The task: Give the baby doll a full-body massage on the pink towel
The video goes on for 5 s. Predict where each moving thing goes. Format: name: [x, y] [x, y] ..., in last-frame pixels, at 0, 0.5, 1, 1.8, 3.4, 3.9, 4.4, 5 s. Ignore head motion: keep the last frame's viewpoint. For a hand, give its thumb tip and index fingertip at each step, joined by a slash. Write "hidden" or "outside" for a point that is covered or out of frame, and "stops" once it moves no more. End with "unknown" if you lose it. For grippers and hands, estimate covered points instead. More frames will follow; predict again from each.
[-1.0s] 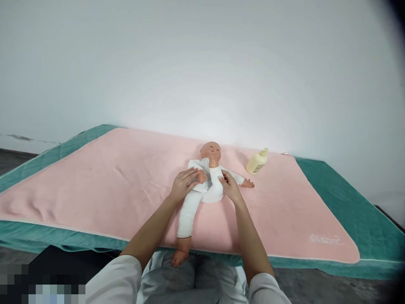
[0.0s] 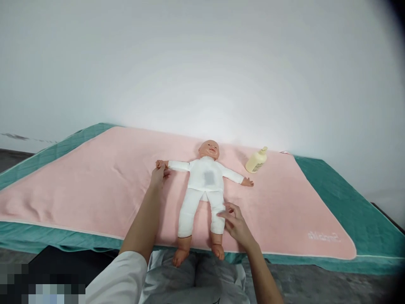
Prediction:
left hand: [165, 162]/[167, 166] [169, 161]/[166, 162] [197, 177]/[197, 171] [202, 190]/[205, 180] unknown
right hand: [226, 220]/[218, 215] [224, 223]/[217, 216] [229, 186]/[225, 176] unknown

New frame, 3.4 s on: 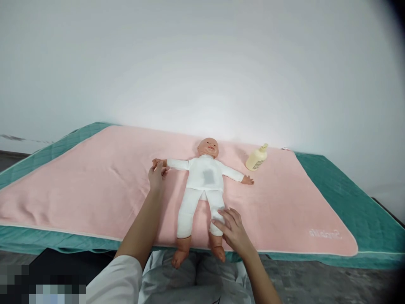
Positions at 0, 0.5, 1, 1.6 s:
right hand: [223, 225]/[214, 221] [223, 222]/[218, 210] [215, 172]/[210, 168] [214, 169]/[210, 171]

